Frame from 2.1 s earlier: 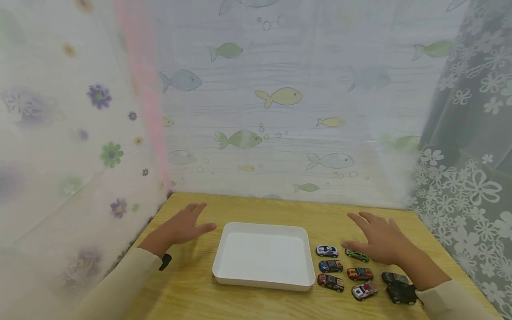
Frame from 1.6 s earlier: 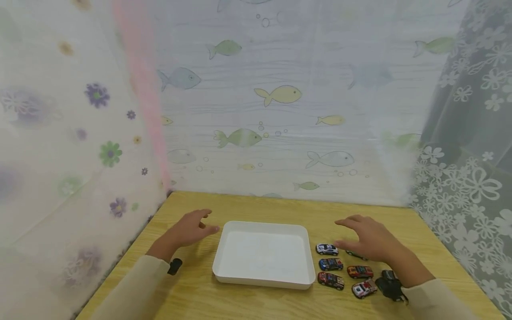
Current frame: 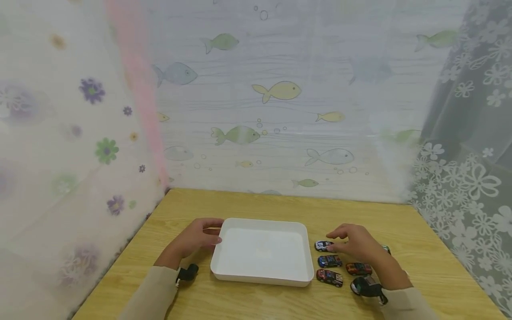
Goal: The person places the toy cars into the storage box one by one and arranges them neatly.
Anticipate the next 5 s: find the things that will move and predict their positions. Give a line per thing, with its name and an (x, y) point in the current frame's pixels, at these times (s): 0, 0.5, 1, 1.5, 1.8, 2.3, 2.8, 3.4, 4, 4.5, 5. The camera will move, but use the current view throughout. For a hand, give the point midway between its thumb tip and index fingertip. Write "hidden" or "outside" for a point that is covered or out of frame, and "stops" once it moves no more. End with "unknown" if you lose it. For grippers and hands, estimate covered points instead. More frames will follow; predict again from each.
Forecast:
white and blue toy car: (324, 246) (324, 246) (325, 246) (324, 246) (324, 244) (319, 235) (306, 229) (288, 228) (271, 231) (256, 234) (242, 237)
right hand: (324, 243) (324, 248) (326, 247) (326, 246) (326, 244) (321, 236) (309, 231) (291, 230) (274, 232) (258, 235) (244, 238)

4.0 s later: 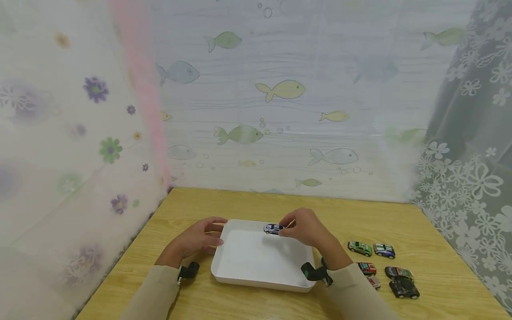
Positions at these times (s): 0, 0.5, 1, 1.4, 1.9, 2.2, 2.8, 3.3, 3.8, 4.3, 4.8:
white and blue toy car: (274, 229) (258, 232) (245, 236) (242, 237) stops
right hand: (276, 231) (261, 233) (247, 236) (245, 238) (243, 239) (242, 239) (243, 237) (247, 234) (265, 231) (298, 237) (328, 246)

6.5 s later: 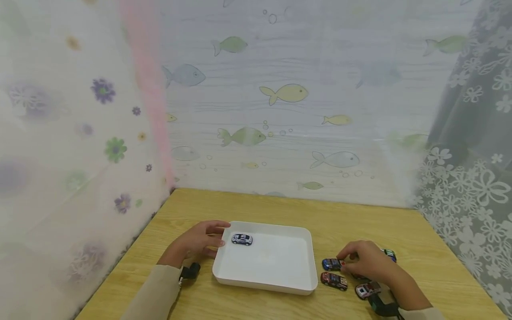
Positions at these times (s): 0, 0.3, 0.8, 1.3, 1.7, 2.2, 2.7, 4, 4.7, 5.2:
blue toy car with orange markings: (333, 265) (333, 264) (330, 263) (328, 250) (315, 244) (299, 235) (285, 227) (246, 242) (243, 252) (239, 254)
right hand: (335, 264) (335, 265) (332, 264) (330, 253) (317, 246) (302, 238) (288, 230) (250, 245) (245, 254) (243, 255)

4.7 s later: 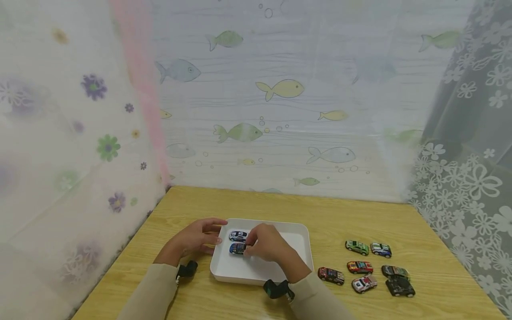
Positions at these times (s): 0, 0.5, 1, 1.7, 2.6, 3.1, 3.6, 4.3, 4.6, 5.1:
right hand: (243, 251) (240, 252) (239, 252) (239, 251) (277, 243) (313, 245) (327, 254) (331, 273) stops

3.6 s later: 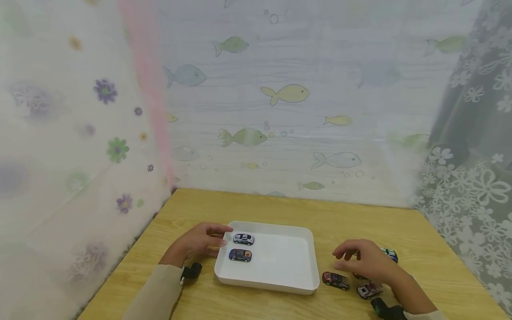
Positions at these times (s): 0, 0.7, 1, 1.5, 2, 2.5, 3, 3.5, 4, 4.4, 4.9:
red and black toy car: (336, 281) (334, 280) (334, 280) (335, 280) (335, 277) (335, 272) (320, 262) (301, 253) (283, 247) (270, 249) (257, 252)
right hand: (332, 259) (336, 278) (336, 279) (335, 280) (336, 277) (335, 273) (321, 264) (302, 255) (284, 249) (270, 250) (257, 255)

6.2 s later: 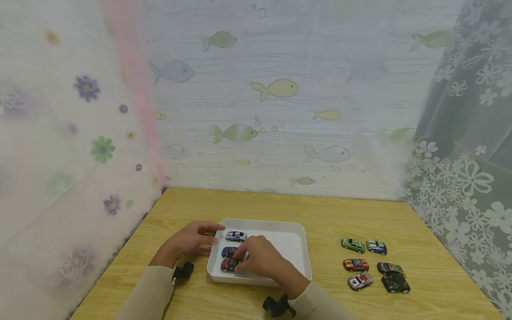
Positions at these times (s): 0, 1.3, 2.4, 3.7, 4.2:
right hand: (232, 266) (234, 260) (299, 233) (351, 233) (353, 239)

